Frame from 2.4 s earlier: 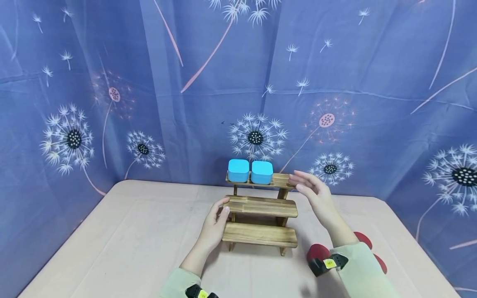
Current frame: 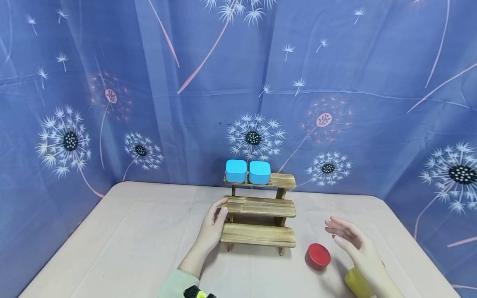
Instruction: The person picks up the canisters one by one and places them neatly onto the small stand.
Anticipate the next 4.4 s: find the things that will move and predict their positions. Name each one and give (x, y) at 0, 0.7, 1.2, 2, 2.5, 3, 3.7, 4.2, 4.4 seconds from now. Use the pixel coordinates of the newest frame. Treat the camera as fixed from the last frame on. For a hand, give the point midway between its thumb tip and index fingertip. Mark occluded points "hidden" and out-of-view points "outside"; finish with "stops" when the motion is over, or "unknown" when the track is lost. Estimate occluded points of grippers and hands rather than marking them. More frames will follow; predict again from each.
right hand: (337, 228) (344, 238) (346, 244) (350, 244) (356, 248) (364, 252) (372, 278) (367, 285) (365, 286)

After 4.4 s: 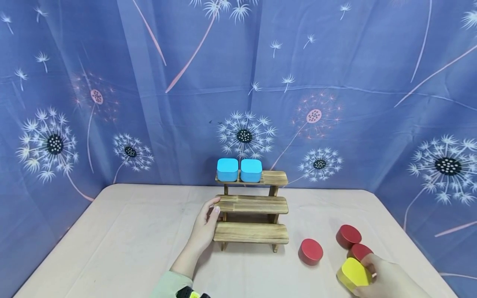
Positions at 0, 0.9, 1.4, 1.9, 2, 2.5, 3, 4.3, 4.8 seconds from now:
yellow square canister: (354, 275) (347, 261) (345, 247) (346, 241) (347, 241) (349, 237) (345, 231) (318, 208) (309, 199)
right hand: (357, 279) (352, 263) (350, 247) (351, 239) (351, 237) (354, 231) (352, 223) (324, 202) (315, 195)

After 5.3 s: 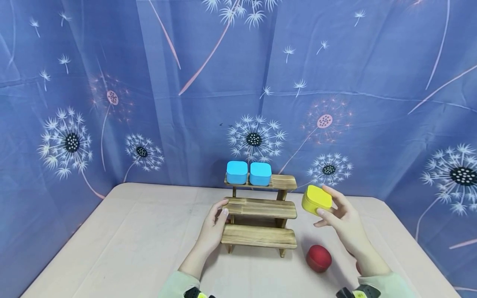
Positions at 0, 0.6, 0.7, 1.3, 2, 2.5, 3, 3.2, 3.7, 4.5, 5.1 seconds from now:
yellow square canister: (317, 200) (315, 194) (314, 193) (306, 184) (297, 178) (289, 178) (287, 175) stops
right hand: (323, 198) (318, 190) (318, 189) (311, 179) (303, 175) (295, 172) (292, 170) (291, 170) (290, 170) (292, 170) (298, 178)

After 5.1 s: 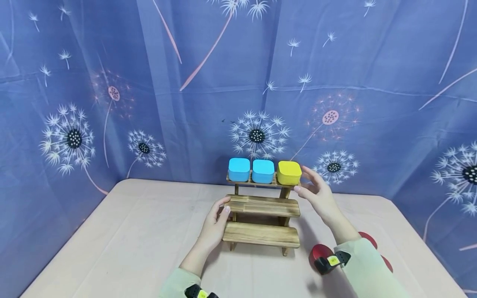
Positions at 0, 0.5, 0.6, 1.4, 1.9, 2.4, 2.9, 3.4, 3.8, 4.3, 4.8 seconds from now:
right hand: (302, 177) (306, 187) (307, 189) (311, 208) (315, 217) (318, 226) (320, 231) (320, 237) (317, 243) (318, 249) (319, 251)

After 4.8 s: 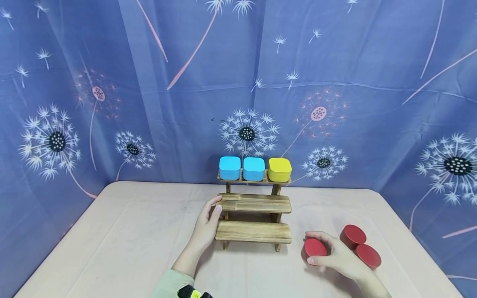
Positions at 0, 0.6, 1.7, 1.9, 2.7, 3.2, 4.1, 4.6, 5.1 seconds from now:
red round canister: (314, 252) (314, 251) (314, 250) (315, 248) (315, 246) (315, 246) (314, 244) (313, 239) (310, 233)
right hand: (310, 246) (311, 249) (312, 247) (312, 246) (313, 243) (312, 242) (311, 240) (310, 235) (308, 228)

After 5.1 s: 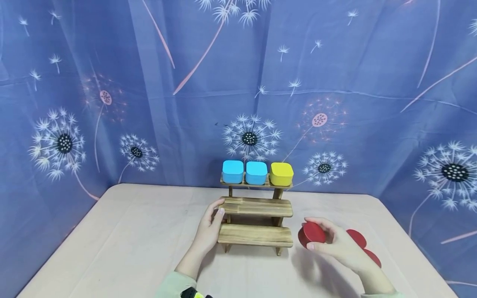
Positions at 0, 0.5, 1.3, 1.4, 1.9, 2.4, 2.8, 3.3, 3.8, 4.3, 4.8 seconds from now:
red round canister: (312, 236) (307, 230) (294, 221) (291, 220) (283, 216) (273, 215) (266, 213) (259, 210) (254, 206) (251, 205) (248, 207)
right hand: (310, 231) (304, 226) (293, 216) (292, 215) (282, 210) (271, 210) (266, 212) (258, 210) (252, 203) (249, 203) (246, 205)

